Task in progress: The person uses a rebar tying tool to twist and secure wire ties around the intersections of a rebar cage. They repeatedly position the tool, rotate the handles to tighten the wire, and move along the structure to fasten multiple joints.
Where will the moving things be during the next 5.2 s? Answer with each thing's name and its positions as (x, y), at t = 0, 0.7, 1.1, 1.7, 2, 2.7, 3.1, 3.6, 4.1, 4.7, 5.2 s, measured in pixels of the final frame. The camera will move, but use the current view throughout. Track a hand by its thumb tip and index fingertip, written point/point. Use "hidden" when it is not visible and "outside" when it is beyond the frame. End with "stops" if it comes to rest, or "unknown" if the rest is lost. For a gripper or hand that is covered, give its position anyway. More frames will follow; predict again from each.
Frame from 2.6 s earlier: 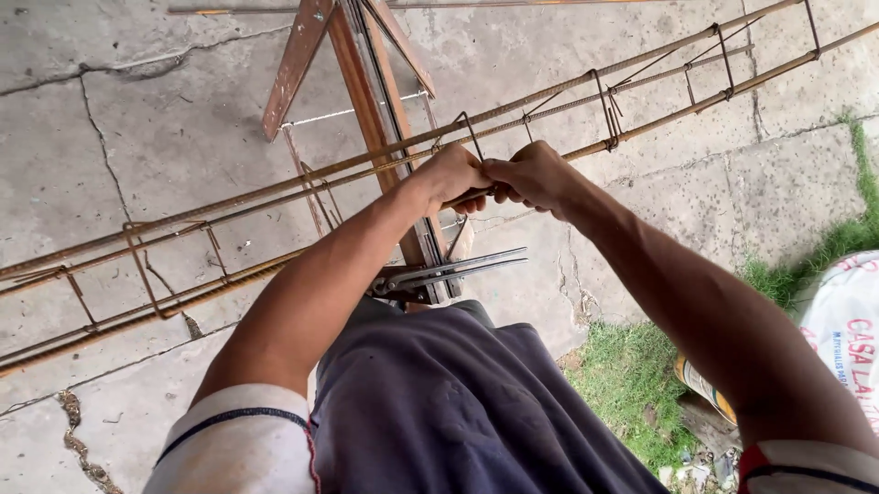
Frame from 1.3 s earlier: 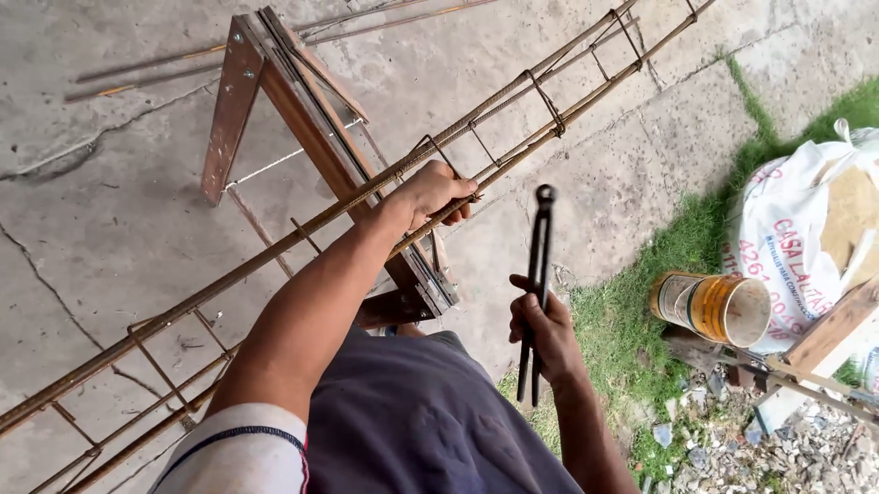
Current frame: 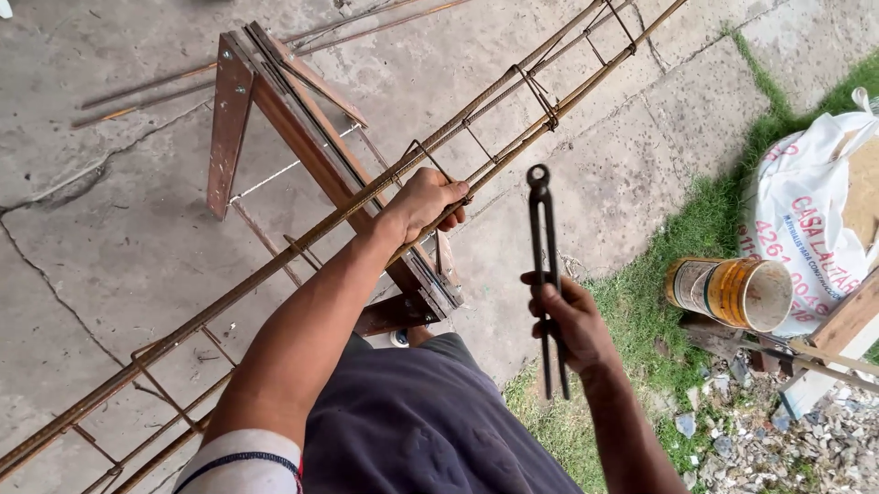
long black steel pincers: (547, 268) (569, 236) (577, 249) (556, 234) (564, 235) (564, 231) (572, 231) (552, 241) (551, 234) (507, 218) (511, 234)
long rusty rebar cage: (350, 240) (368, 237) (369, 234) (370, 233) (366, 235) (365, 236) (365, 235) (366, 233) (369, 234) (375, 241) (362, 249)
left hand: (468, 183)/(466, 198) (472, 187)/(471, 206) (473, 191)/(463, 194) (469, 186)/(457, 185) (464, 189)/(460, 197) (464, 188)/(460, 205) (464, 188)/(460, 200) (464, 188)/(460, 198) (466, 190)/(464, 198) (463, 189)/(466, 204) (451, 204)/(459, 202)
right hand: (539, 286)/(525, 285) (585, 272)/(556, 257) (599, 259)/(571, 253) (593, 244)/(577, 244) (598, 242)/(597, 257) (587, 239)/(595, 259) (595, 238)/(605, 260) (588, 256)/(567, 259) (579, 242)/(568, 257) (575, 247)/(589, 224) (590, 248)/(582, 219)

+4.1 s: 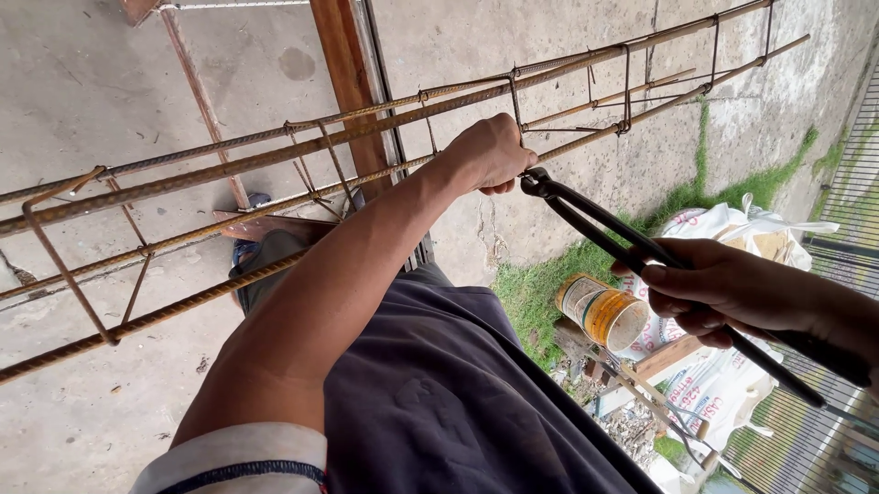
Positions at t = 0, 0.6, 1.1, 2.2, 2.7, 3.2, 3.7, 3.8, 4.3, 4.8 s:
long black steel pincers: (659, 270) (639, 240) (641, 253) (626, 263) (618, 310) (619, 297) (596, 306) (590, 301) (532, 265) (602, 300)
long rusty rebar cage: (389, 155) (391, 167) (371, 168) (388, 158) (388, 158) (388, 149) (379, 151) (376, 150) (368, 142) (367, 142)
left hand: (534, 163)/(520, 168) (530, 160)/(520, 175) (509, 169)/(514, 169) (614, 259)/(600, 263) (540, 216)/(565, 208) (476, 172)/(539, 154) (500, 160)/(507, 177) (494, 160)/(506, 178) (509, 177)/(517, 183) (529, 175)/(535, 177)
right hand: (646, 276)/(613, 280) (646, 281)/(665, 263) (664, 290)/(663, 257) (644, 312)/(656, 288) (630, 338)/(588, 293) (638, 338)/(597, 291) (619, 361)/(582, 310) (615, 366)/(581, 313) (542, 346)/(534, 307) (626, 371)/(606, 316)

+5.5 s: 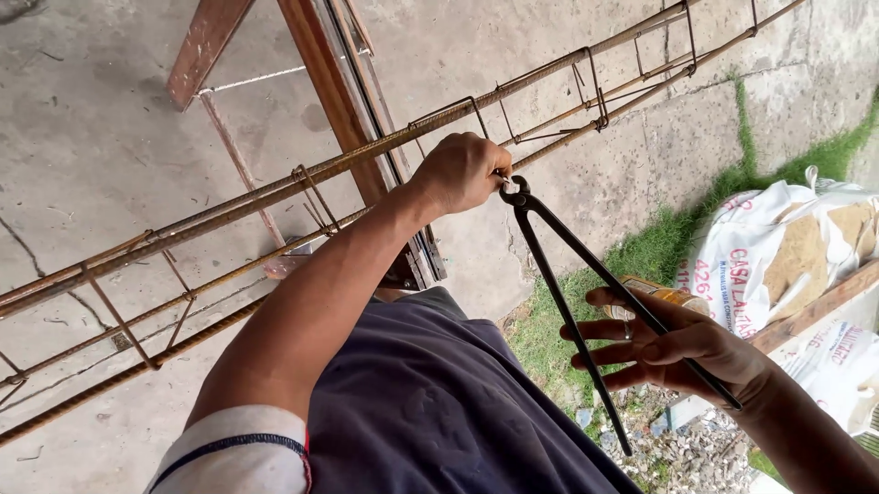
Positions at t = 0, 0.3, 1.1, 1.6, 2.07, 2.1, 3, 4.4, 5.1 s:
long black steel pincers: (597, 305) (608, 297) (620, 280) (627, 271) (628, 275) (627, 275) (625, 248) (608, 255) (584, 306)
left hand: (505, 187)/(507, 179) (496, 182)/(504, 182) (494, 177)/(511, 171) (485, 184)/(508, 175) (480, 185)/(505, 184) (480, 185)/(505, 184) (480, 182)/(500, 170) (565, 167)/(577, 198) (552, 190)/(556, 220)
right hand: (641, 360)/(588, 302) (653, 343)/(592, 289) (670, 323)/(598, 279) (674, 310)/(599, 268) (638, 293)/(589, 265) (638, 292)/(591, 267) (661, 285)/(609, 228) (644, 319)/(618, 248) (616, 354)/(576, 328)

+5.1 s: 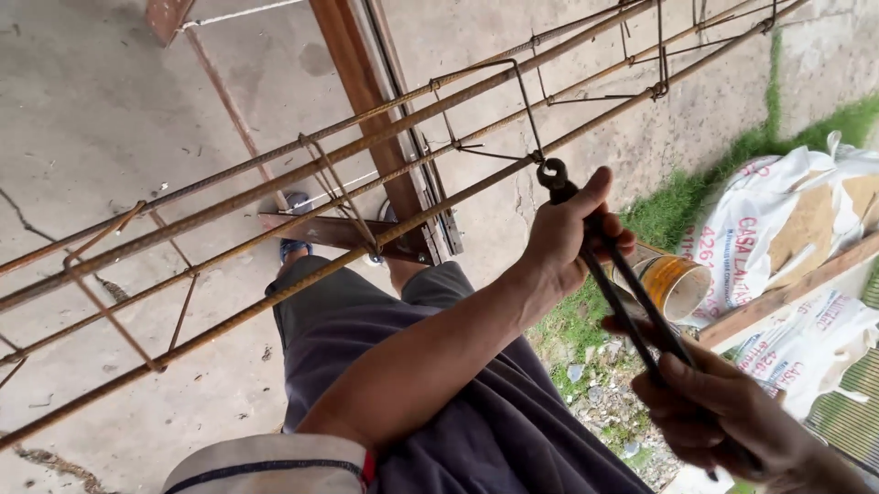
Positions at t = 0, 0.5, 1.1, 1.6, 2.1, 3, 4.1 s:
long black steel pincers: (635, 305) (663, 289) (673, 254) (602, 312) (620, 307) (595, 284) (624, 226)
long rusty rebar cage: (412, 158) (412, 158) (412, 158) (412, 158) (412, 158) (412, 158) (456, 179)
left hand: (609, 172)/(608, 205) (614, 165)/(621, 193) (628, 151)/(627, 173) (599, 181)/(595, 215) (603, 166)/(600, 206) (593, 312)/(596, 291) (480, 181)/(469, 197)
right hand: (669, 361)/(620, 324) (723, 372)/(657, 317) (724, 330)/(685, 254) (628, 368)/(589, 326) (670, 403)/(628, 357) (572, 295)/(578, 277) (588, 235)/(577, 240)

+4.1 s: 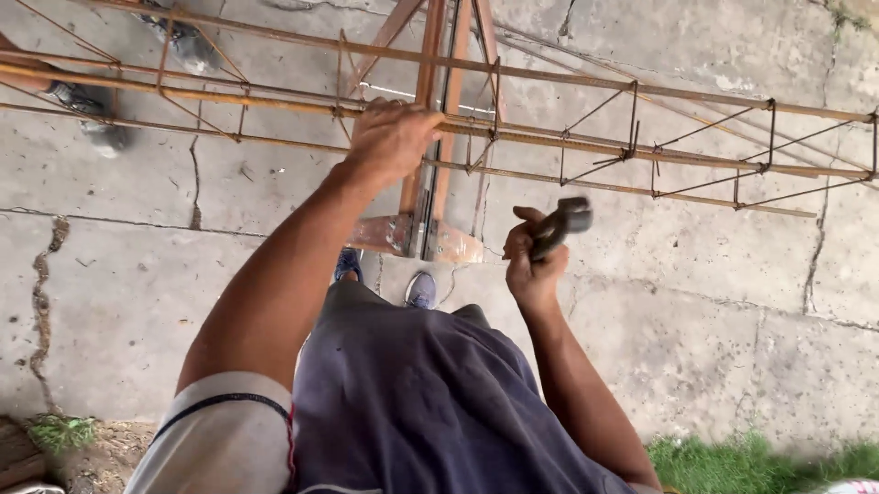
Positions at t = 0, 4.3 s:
long rusty rebar cage: (426, 121) (648, 130)
left hand: (439, 123)/(427, 135) (690, 250)/(687, 257)
right hand: (515, 221)/(505, 225) (807, 431)/(799, 432)

